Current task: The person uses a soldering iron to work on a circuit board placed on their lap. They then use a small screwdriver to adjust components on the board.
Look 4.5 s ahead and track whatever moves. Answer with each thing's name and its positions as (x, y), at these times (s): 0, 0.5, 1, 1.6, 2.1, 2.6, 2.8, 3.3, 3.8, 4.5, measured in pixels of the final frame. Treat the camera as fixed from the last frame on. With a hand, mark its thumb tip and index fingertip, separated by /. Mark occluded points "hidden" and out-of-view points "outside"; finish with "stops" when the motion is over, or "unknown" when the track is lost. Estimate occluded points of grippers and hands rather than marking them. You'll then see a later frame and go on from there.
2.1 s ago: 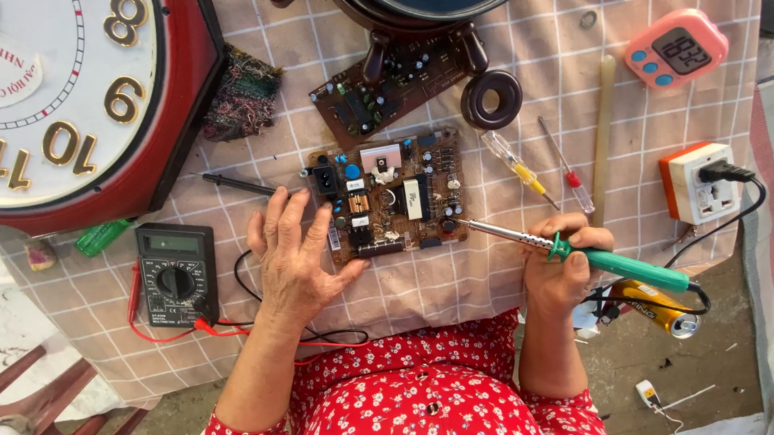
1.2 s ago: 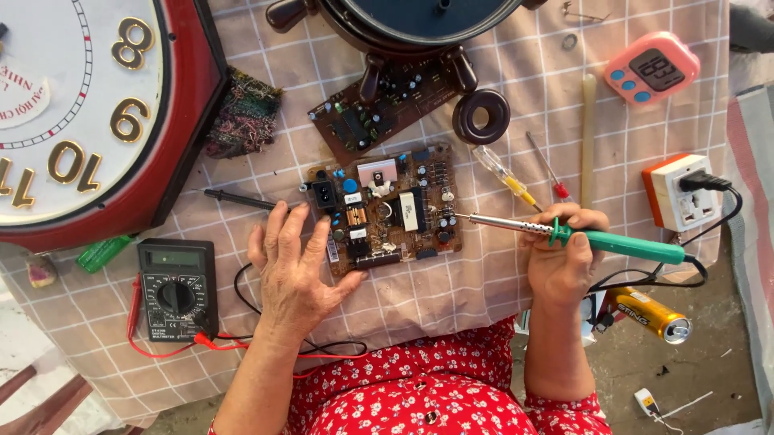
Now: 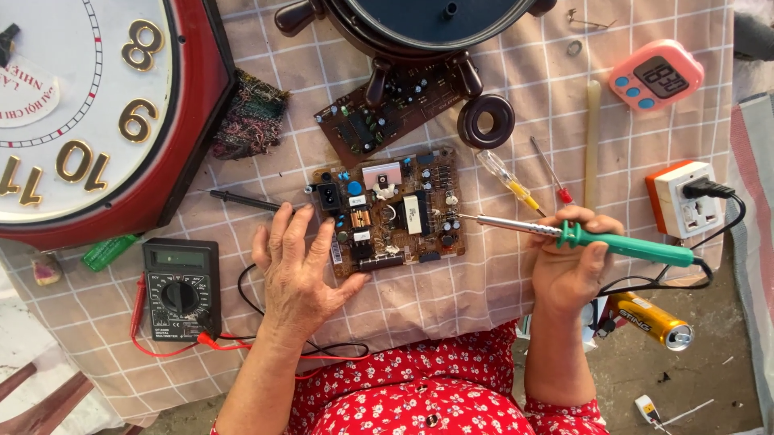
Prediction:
green-handled soldering iron: (574, 234) (560, 235) (559, 222) (561, 228) (562, 237) (563, 229) (552, 235) (559, 229) (558, 239) (566, 249)
small pink and cream lump: (45, 269) (45, 269) (12, 292) (211, 411) (149, 374) (90, 339) (67, 326) (90, 302) stops
left hand: (369, 270)/(328, 226) (362, 275)/(322, 226) outside outside/(144, 417) unknown
right hand: (599, 244)/(590, 229) (578, 244)/(572, 231) (581, 237)/(554, 206) (576, 229)/(581, 222) (578, 243)/(577, 229) (580, 234)/(583, 222) (568, 240)/(570, 227) (565, 231)/(576, 223) (565, 244)/(569, 236) (582, 250)/(576, 244)

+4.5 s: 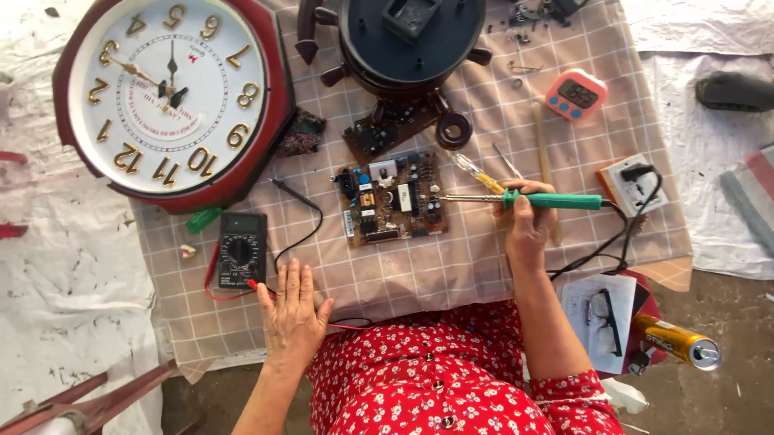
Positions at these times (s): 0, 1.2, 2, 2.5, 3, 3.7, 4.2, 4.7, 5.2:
green-handled soldering iron: (514, 198) (509, 164) (501, 160) (494, 169) (486, 181) (499, 167) (500, 159) (493, 177) (502, 175)
left hand: (335, 300)/(308, 269) (330, 190)/(322, 166) (340, 191)/(322, 159) stops
right hand: (523, 195)/(523, 196) (521, 158)/(524, 160) (511, 154)/(516, 157) (500, 169)/(511, 170) (488, 187)/(501, 184) (509, 163)/(515, 166) (518, 156)/(521, 157) (500, 186)/(510, 184) (523, 174)/(521, 175)

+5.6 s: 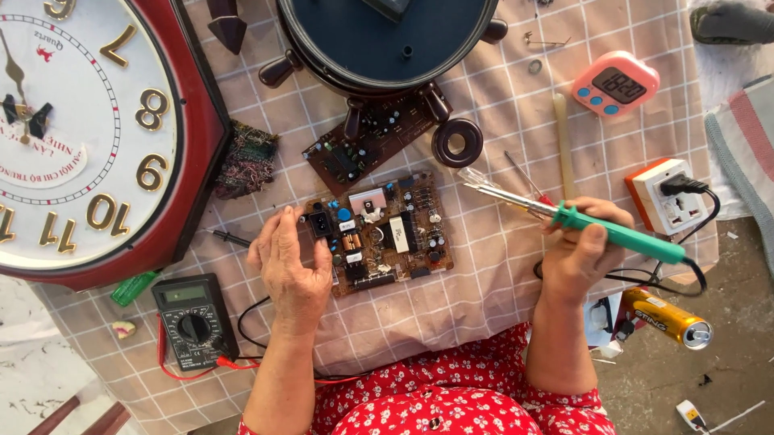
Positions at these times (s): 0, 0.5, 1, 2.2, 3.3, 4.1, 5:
green-handled soldering iron: (568, 217) (543, 228) (532, 225) (536, 225) (541, 214) (546, 217) (538, 237)
right hand: (601, 227)/(592, 217) (577, 237)/(567, 229) (564, 235)/(557, 225) (569, 232)/(558, 225) (564, 223)/(570, 209) (570, 221)/(573, 214) (556, 250)/(559, 239)

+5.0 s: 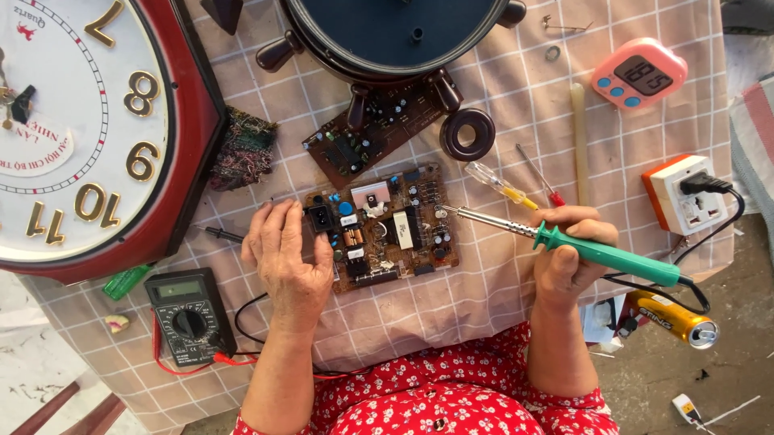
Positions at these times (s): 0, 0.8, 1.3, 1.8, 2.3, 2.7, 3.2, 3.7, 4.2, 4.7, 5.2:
green-handled soldering iron: (550, 238) (561, 249) (549, 251) (558, 246) (557, 242) (561, 244) (550, 245) (549, 257) (564, 250) (556, 259) (558, 253)
right hand: (571, 252)/(573, 240) (589, 258)/(588, 252) (570, 262)/(572, 252) (579, 250)/(579, 247) (578, 244)/(578, 241) (586, 245)/(583, 241) (571, 250)/(570, 244) (566, 269)/(572, 260) (589, 254)/(587, 249) (578, 271)/(581, 261) (571, 266)/(581, 256)

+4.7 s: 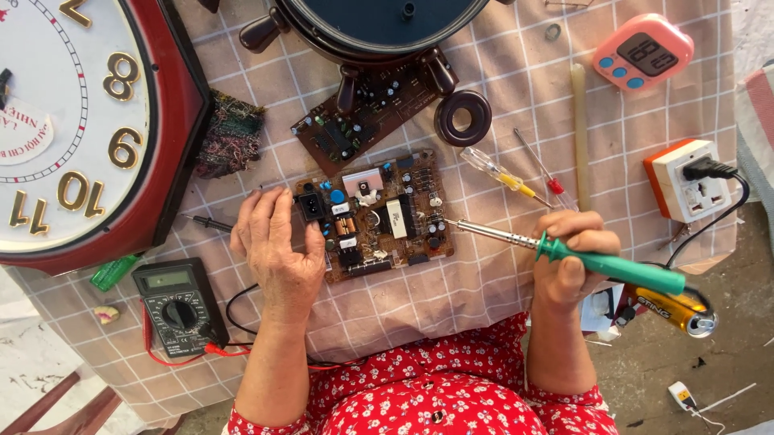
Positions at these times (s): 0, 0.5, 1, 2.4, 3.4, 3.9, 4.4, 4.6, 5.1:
green-handled soldering iron: (553, 248) (555, 242) (567, 262) (526, 297) (544, 260) (555, 262) (546, 258) stops
right hand: (575, 260)/(578, 250) (567, 256)/(578, 245) (580, 274)/(591, 267) (527, 308)/(530, 307) (559, 265)/(558, 259) (574, 262)/(567, 257) (562, 258)/(559, 253) stops

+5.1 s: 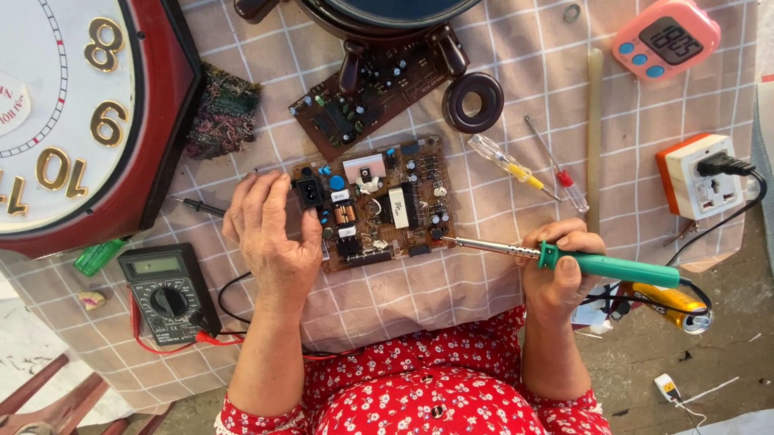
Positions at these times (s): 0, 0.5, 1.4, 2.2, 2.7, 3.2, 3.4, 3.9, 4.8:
green-handled soldering iron: (551, 256) (563, 261) (549, 262) (555, 278) (504, 314) (503, 289) (506, 280) (518, 263) (547, 209)
right hand: (571, 259)/(565, 254) (584, 259)/(578, 256) (563, 264)/(565, 261) (566, 289)/(570, 281) (504, 327)/(518, 324) (497, 305)/(514, 299) (506, 295)/(521, 289) (542, 290)/(539, 270) (585, 214)/(567, 203)

